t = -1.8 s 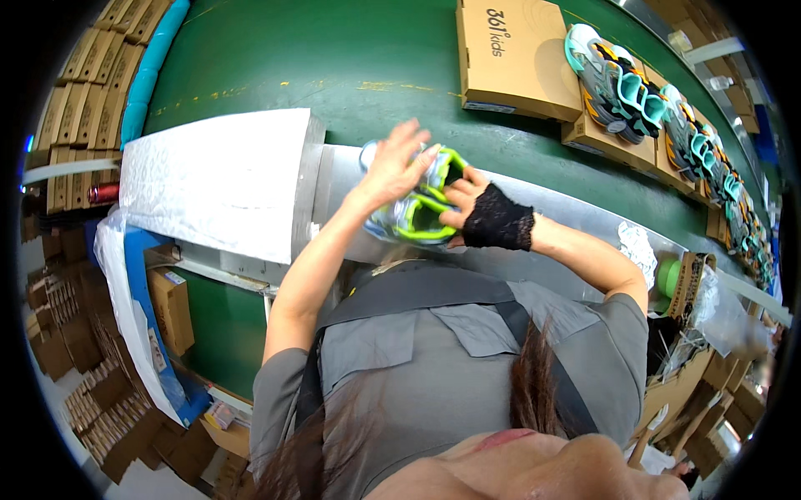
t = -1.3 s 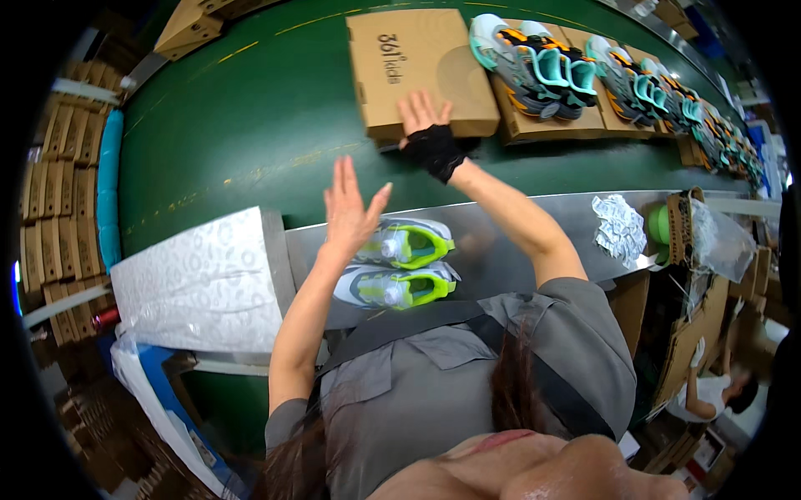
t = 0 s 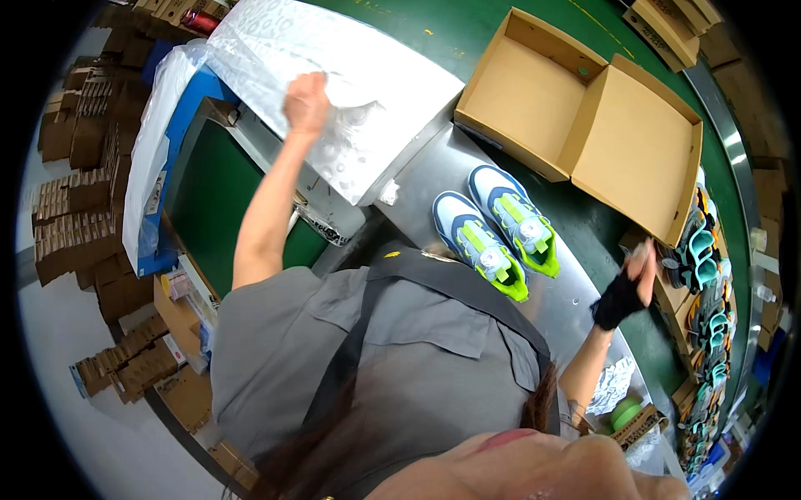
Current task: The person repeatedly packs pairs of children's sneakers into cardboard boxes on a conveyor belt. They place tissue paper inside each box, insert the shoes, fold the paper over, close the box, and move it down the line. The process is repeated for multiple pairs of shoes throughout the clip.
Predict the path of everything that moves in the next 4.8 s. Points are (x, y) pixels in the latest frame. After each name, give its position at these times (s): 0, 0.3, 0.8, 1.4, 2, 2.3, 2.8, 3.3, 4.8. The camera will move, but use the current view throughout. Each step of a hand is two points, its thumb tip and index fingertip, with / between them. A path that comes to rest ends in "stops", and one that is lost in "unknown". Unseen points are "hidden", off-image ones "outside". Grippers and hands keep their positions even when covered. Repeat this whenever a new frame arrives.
brown cardboard shoebox: (576, 131) (576, 131) (576, 131) (576, 131) (576, 131) (576, 131) (576, 131) (576, 131) (551, 76)
blue and lime sneaker: (478, 245) (478, 245) (478, 245) (475, 239) (532, 96) (540, 98) (560, 104) (560, 104) hidden
blue and lime sneaker: (514, 220) (514, 220) (514, 220) (514, 220) (514, 220) (514, 220) (544, 176) (194, 40) hidden
white patterned tissue sheet: (335, 106) (438, 42) (597, 80) (601, 114) (632, 87) (604, 92) (633, 122) (633, 122) hidden
left hand: (324, 79)/(324, 82) outside (533, 94)/(540, 62) (428, 44)/(426, 45) (527, 25)/(530, 22) (551, 207)/(551, 190) (510, 193)/(529, 136) (186, 40)/outside (502, 42)/(512, 57)
right hand: (630, 261)/(642, 251) (524, 144)/(553, 71) (727, 238)/(722, 234) (500, 284)/(504, 282) (533, 98)/(538, 93) (600, 148)/(617, 136) (619, 248)/(630, 238) (592, 238)/(606, 227) (584, 149)/(602, 141)

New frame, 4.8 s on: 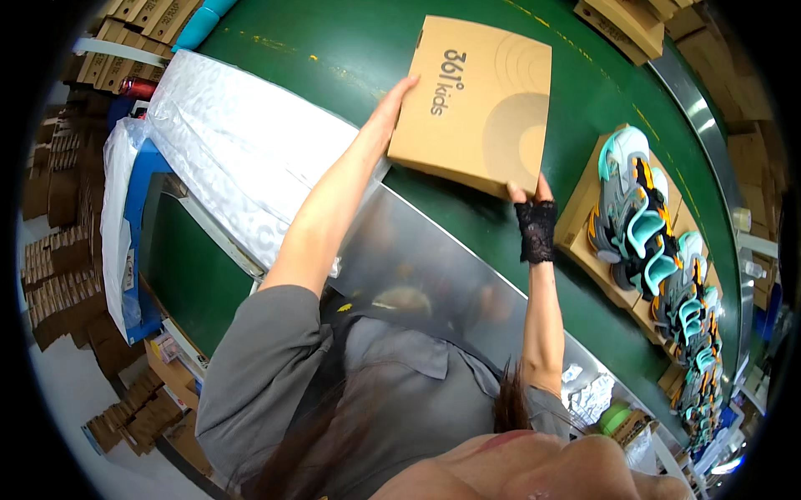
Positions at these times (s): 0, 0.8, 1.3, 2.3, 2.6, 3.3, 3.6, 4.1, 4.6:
brown cardboard shoebox: (476, 106) (354, 197) (163, 278) (164, 319) (164, 319) hidden hidden hidden hidden
brown cardboard shoebox: (607, 231) (607, 231) (607, 231) (607, 231) (607, 231) (604, 197) (605, 214) (567, 217) (558, 177)
gray, teal and orange sneaker: (626, 206) (626, 206) (626, 206) (591, 166) (585, 189) (426, 302) stops
gray, teal and orange sneaker: (656, 219) hidden hidden (630, 184) (605, 227) (454, 268) stops
left hand: (417, 78)/(434, 90) (229, 151)/(289, 154) (127, 310)/(155, 281) (181, 227)/(188, 223) (257, 188)/(269, 175) (487, 241)/(486, 210) (478, 197)/(492, 164) (477, 254)/(516, 204) (389, 156)/(386, 126)
right hand: (516, 185)/(539, 168) (561, 146)/(555, 125) (435, 172)/(437, 145) (582, 201)/(610, 180) (598, 221)/(609, 213) (552, 215)/(567, 199) (535, 253)/(588, 239) (539, 267)/(572, 249) (596, 289)/(602, 282)

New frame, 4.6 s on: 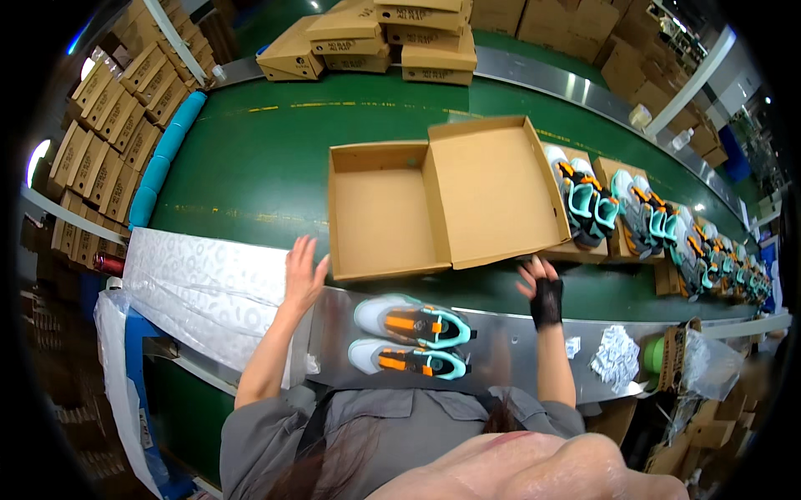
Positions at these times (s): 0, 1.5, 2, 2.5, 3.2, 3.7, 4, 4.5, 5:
brown cardboard shoebox: (441, 200) (441, 200) (441, 200) (441, 200) (441, 200) (441, 200) (441, 200) (408, 174) (400, 220)
gray, teal and orange sneaker: (408, 361) (408, 361) (408, 361) (408, 364) (369, 212) hidden hidden hidden hidden
gray, teal and orange sneaker: (413, 322) (413, 322) (413, 322) (413, 322) (413, 322) (423, 327) (430, 314) (387, 202) hidden
white patterned tissue sheet: (206, 300) (344, 165) (432, 181) (445, 161) (376, 174) (411, 162) (411, 162) (411, 162) hidden
left hand: (322, 261)/(310, 239) (438, 128)/(417, 107) (317, 230)/(295, 198) (321, 200)/(319, 200) (316, 233)/(315, 224) (415, 333)/(417, 297) (405, 337)/(402, 304) (384, 193)/(391, 205) (353, 235)/(351, 238)
right hand: (544, 268)/(549, 260) (424, 163)/(423, 174) (645, 202)/(638, 205) (449, 384)/(450, 375) (372, 215)/(377, 209) (458, 251)/(452, 236) (474, 255)/(482, 242) (456, 232)/(463, 231) (446, 280)/(431, 259)

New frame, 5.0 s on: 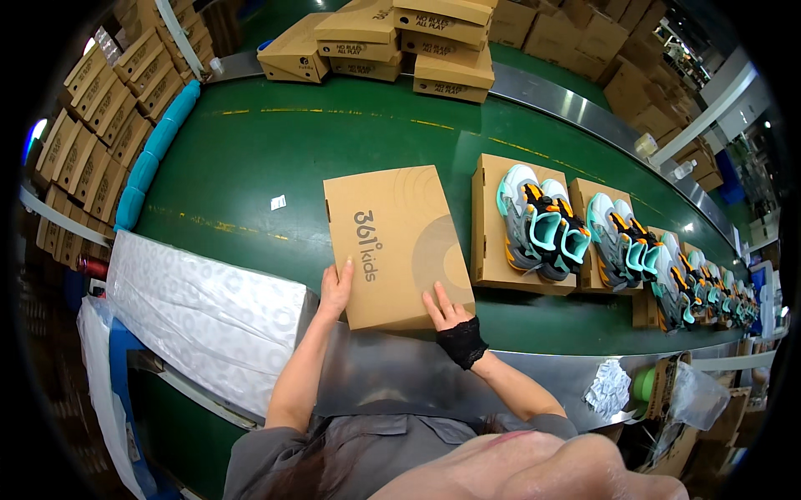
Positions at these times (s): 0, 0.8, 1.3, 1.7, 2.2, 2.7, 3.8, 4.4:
brown cardboard shoebox: (398, 247) (430, 348) (261, 344) (185, 433) (151, 417) stops
brown cardboard shoebox: (519, 227) (519, 227) (519, 227) (519, 227) (519, 227) (516, 225) (509, 252) (486, 251)
gray, teal and orange sneaker: (526, 219) (526, 219) (526, 219) (520, 218) (460, 321) (414, 397) stops
gray, teal and orange sneaker: (562, 225) (562, 225) (562, 225) (553, 228) (498, 306) (434, 371) stops
small white desiccant packet: (278, 201) (278, 201) (278, 201) (278, 201) (278, 201) (278, 201) (258, 196) (393, 264)
left hand: (349, 263)/(346, 264) (375, 399)/(357, 327) (223, 446)/(229, 410) (195, 468)/(211, 453) (289, 356)/(289, 338) (451, 355)/(448, 331) (270, 209)/(261, 190) (382, 265)/(378, 256)
right hand: (445, 316)/(431, 295) (420, 284)/(442, 260) (506, 266)/(513, 251) (537, 220)/(550, 209) (511, 337)/(521, 327) (487, 291)/(491, 262) (619, 331)/(606, 321) (557, 324)/(559, 330)

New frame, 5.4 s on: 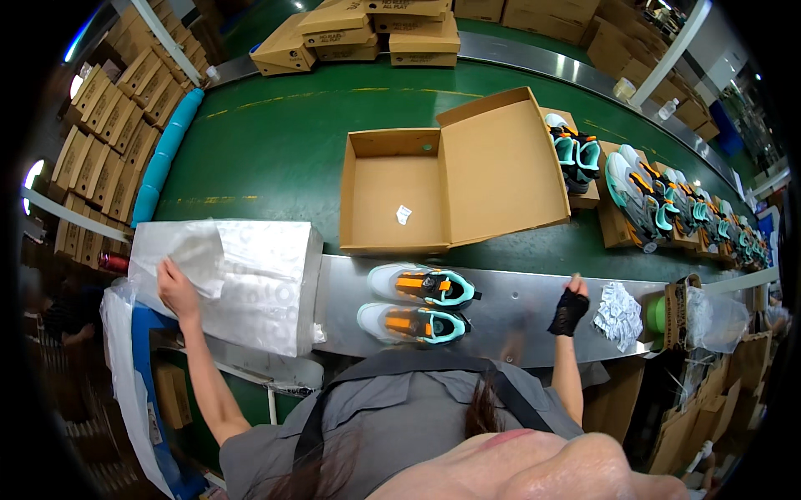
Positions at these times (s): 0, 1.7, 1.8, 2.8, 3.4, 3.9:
gray, teal and orange sneaker: (413, 324) (413, 324) (413, 324) (381, 296) (354, 222) hidden
white patterned tissue sheet: (213, 269) (449, 189) (449, 191) (420, 170) (415, 155) (425, 165)
left hand: (173, 259)/(174, 259) (293, 185)/(291, 197) (293, 188)/(296, 200) (262, 184)/(258, 185) (328, 126)/(338, 128) (399, 194)/(388, 176)
right hand: (574, 278)/(571, 280) (502, 330)/(503, 316) (479, 349)/(476, 336) (400, 316)/(409, 301) (349, 212)/(355, 210) (510, 283)/(513, 280)

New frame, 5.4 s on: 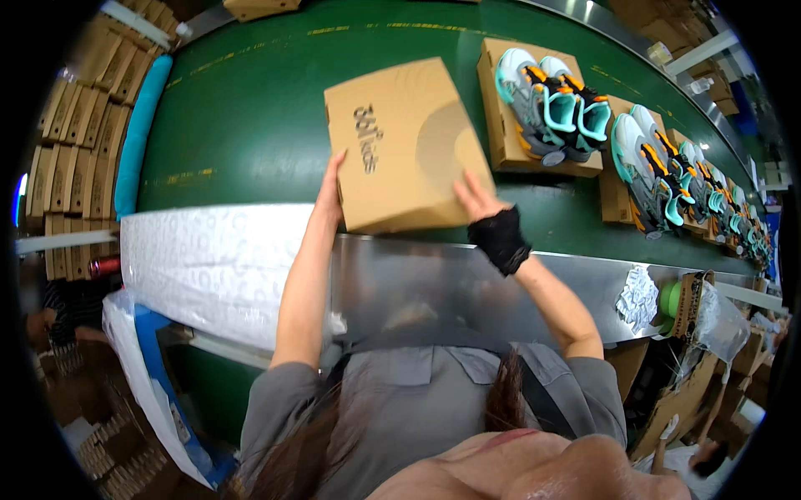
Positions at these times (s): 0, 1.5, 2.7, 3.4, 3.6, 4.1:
brown cardboard shoebox: (407, 147) (246, 461) hidden hidden hidden hidden
brown cardboard shoebox: (536, 112) (536, 112) (536, 112) (493, 162) (498, 165) (502, 163)
pair of gray, teal and orange sneakers: (552, 105) (446, 277) (447, 288) stops
white patterned tissue sheet: (219, 272) (219, 272) (219, 272) (219, 272) (237, 294) (244, 302)
left hand: (341, 151)/(364, 154) (383, 271)/(364, 253) (373, 224)/(361, 200) (246, 274)/(243, 274) (248, 268)/(232, 268) (229, 281)/(230, 281)
right hand: (476, 210)/(459, 186) (495, 326)/(484, 309) (581, 231)/(564, 236) (452, 229)/(436, 215) (457, 228)/(443, 213) (457, 227)/(443, 213)

